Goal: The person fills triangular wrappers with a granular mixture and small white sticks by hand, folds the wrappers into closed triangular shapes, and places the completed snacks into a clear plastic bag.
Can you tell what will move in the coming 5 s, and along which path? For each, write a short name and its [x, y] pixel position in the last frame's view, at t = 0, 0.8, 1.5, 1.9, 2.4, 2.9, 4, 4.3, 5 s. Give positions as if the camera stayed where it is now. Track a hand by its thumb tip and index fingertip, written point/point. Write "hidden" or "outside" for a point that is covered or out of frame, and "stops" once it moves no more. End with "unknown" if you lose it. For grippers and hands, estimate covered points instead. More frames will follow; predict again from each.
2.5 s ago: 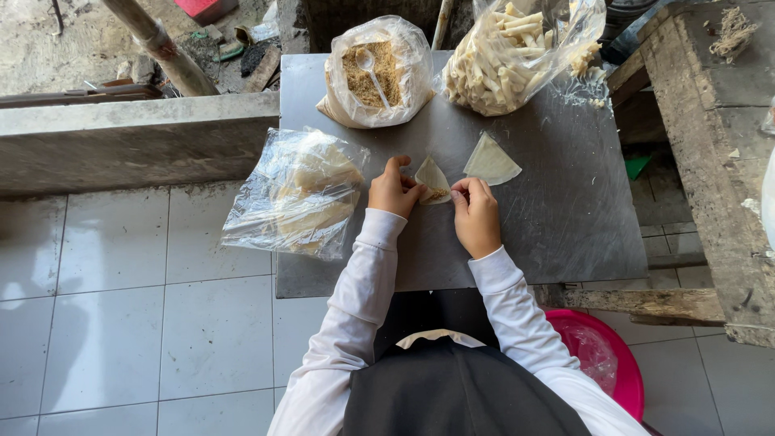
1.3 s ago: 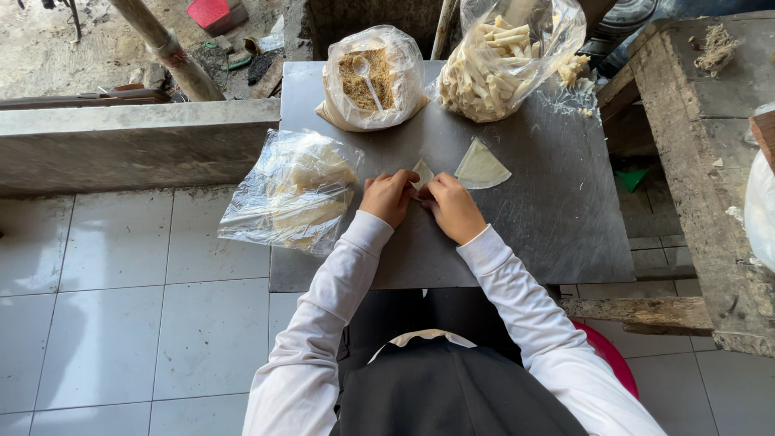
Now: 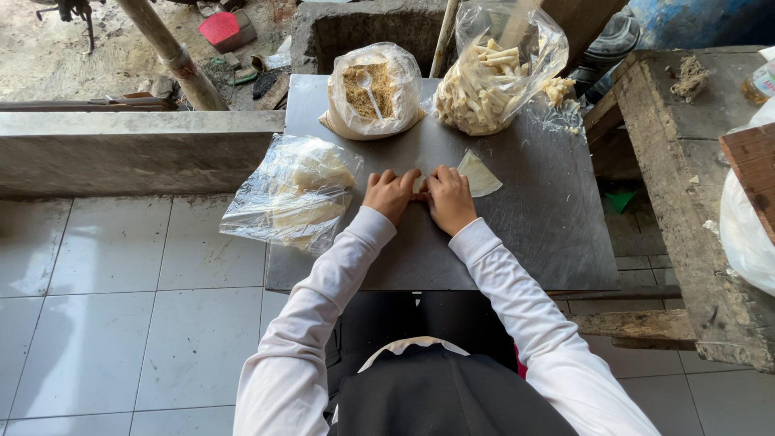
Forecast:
triangular pastry wrapper: [419, 183] [418, 183] [416, 184] [416, 170] [510, 113] hidden hidden hidden hidden
triangular pastry wrapper: [478, 177] [478, 177] [478, 177] [478, 177] [478, 177] [488, 173] [427, 171] [422, 184] [411, 190]
left hand: [413, 191]/[416, 172] [410, 189]/[403, 171] [410, 189]/[395, 169] [402, 153]/[395, 143] [429, 193]/[426, 175] [466, 189]/[461, 168] [411, 172]/[399, 166] [413, 185]/[402, 163] [413, 185]/[400, 168]
right hand: [425, 193]/[426, 188] [426, 189]/[433, 186] [425, 186]/[432, 178] [420, 151]/[428, 150] [491, 102]/[494, 108] [486, 176]/[498, 156] [419, 189]/[420, 185] [403, 125]/[407, 123] [382, 91]/[389, 91]

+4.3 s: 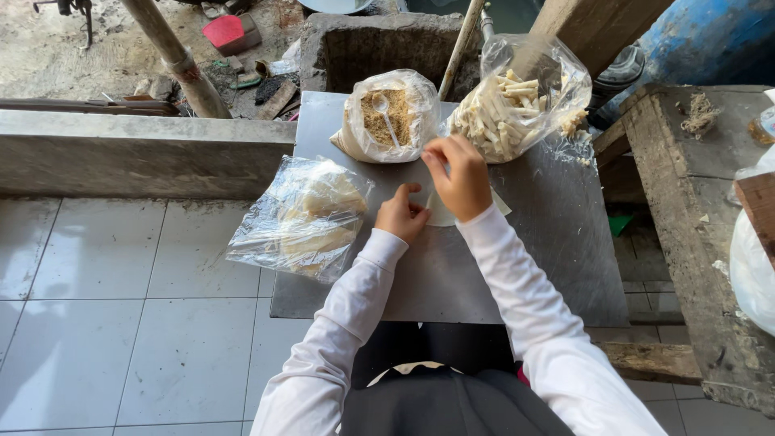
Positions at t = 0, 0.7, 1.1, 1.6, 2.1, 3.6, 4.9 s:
small clear plastic spoon: [386, 117] [392, 113] [408, 115] [408, 125] [432, 120] [472, 217] [385, 118]
right hand: [425, 155]/[430, 153] [402, 117]/[410, 116] [418, 119]/[416, 111] [422, 129]/[420, 123] [449, 128]/[444, 123] [504, 223]/[498, 215] [453, 208]/[458, 208]

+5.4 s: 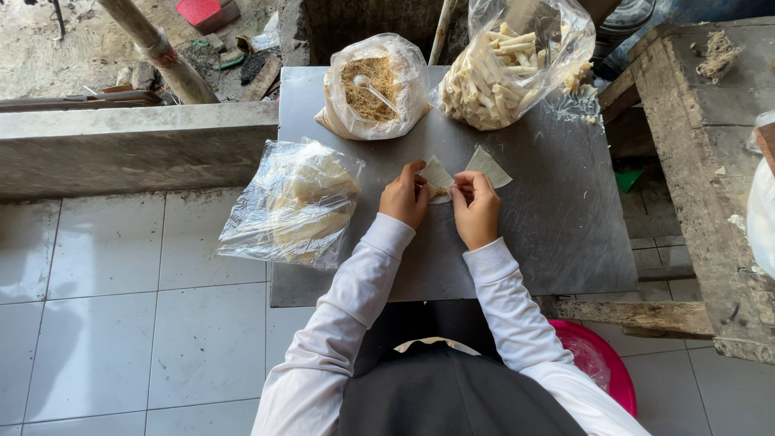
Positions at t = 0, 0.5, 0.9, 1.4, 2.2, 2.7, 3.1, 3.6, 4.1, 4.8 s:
triangular pastry wrapper: [436, 182] [437, 182] [434, 175] [435, 176] [434, 178] [438, 177] [442, 182] [439, 182] [438, 178] [501, 96]
left hand: [425, 186]/[420, 164] [429, 189]/[421, 165] [424, 189]/[421, 165] [425, 202]/[433, 180] [425, 187]/[430, 162] [436, 188]/[425, 169] [433, 190]/[436, 171] [428, 186]/[431, 171] [432, 167]/[410, 146] [451, 184]/[445, 167]
right hand: [452, 187]/[458, 177] [456, 192]/[463, 191] [440, 191]/[439, 185] [443, 200]/[435, 188] [444, 182]/[445, 175] [440, 187]/[450, 184] [447, 196]/[450, 187] [446, 189]/[450, 182] [442, 166]/[455, 154] [499, 101]/[487, 102]

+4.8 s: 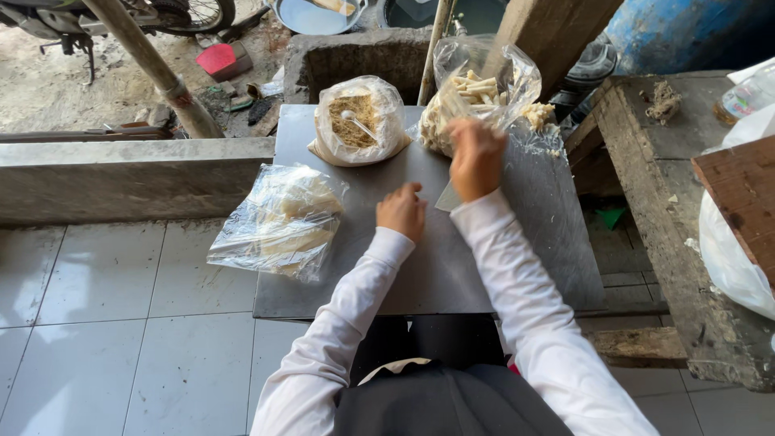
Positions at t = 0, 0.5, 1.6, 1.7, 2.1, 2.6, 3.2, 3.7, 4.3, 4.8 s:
small clear plastic spoon: [358, 124] [358, 124] [366, 115] [371, 116] [375, 122] [386, 119] [472, 175] [473, 196] [485, 197] [369, 111]
left hand: [424, 203]/[419, 188] [440, 203]/[433, 194] [454, 205]/[450, 198] [455, 204]/[451, 198] [451, 204]/[448, 205] [449, 205]/[441, 207] [440, 202]/[432, 175] [441, 201]/[434, 176] [430, 200]/[432, 174] [446, 202]/[433, 175]
right hand: [459, 129]/[449, 129] [378, 145]/[386, 121] [369, 108]/[365, 102] [366, 111]/[364, 104] [374, 116]/[372, 114] [404, 111]/[395, 112] [508, 171]/[498, 169] [504, 186]/[494, 187] [519, 189]/[510, 189] [387, 110]/[381, 101]

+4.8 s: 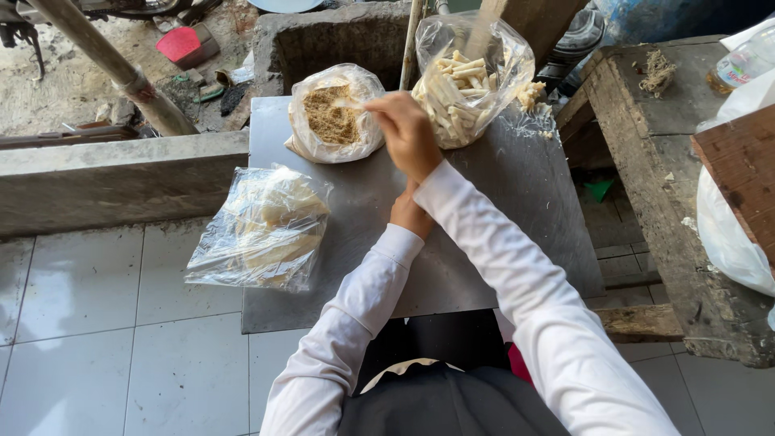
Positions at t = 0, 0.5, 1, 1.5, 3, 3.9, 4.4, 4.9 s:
left hand: [442, 199]/[426, 171] [440, 197]/[431, 167] [444, 197]/[436, 166] [445, 200]/[439, 171] [444, 187]/[440, 169] [437, 183]/[433, 170] stops
right hand: [373, 109]/[365, 101] [475, 185]/[479, 178] [454, 196]/[456, 189] [460, 204]/[454, 195] [453, 188]/[458, 183] [450, 180]/[456, 178] [452, 183]/[454, 178] [450, 165]/[457, 163]

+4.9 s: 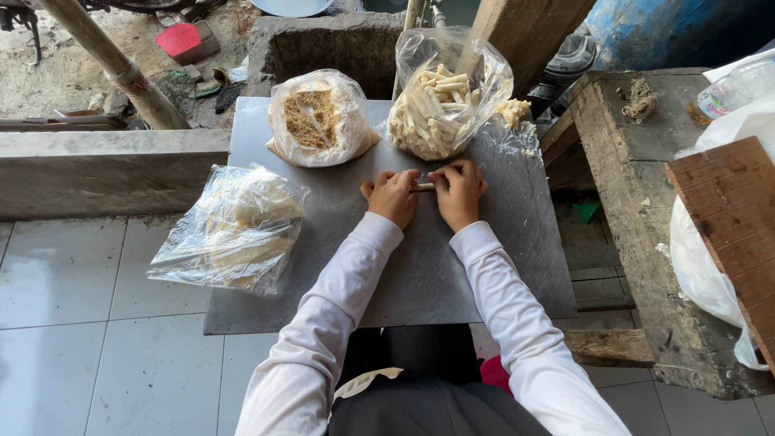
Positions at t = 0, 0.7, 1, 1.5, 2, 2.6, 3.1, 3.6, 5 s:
triangular pastry wrapper: [423, 187] [468, 149] hidden hidden hidden hidden hidden hidden hidden
clear plastic bag of triangular wrappers: [234, 229] [234, 229] [239, 234] [281, 248] [281, 249] [278, 250] [271, 252] [283, 247] [293, 237]
left hand: [414, 196]/[417, 176] [338, 259]/[319, 245] [195, 261]/[132, 277] [400, 317]/[409, 292] [376, 281]/[336, 249] [347, 274]/[330, 250] [340, 286]/[327, 264] [330, 289]/[318, 268] [254, 269]/[204, 253]
right hand: [429, 175]/[436, 174] [467, 160]/[481, 163] [461, 111]/[480, 85] [430, 233]/[436, 226] [367, 274]/[375, 258] [360, 273]/[370, 252] [380, 286]/[367, 279] [310, 242]/[299, 225] [272, 256]/[254, 246]

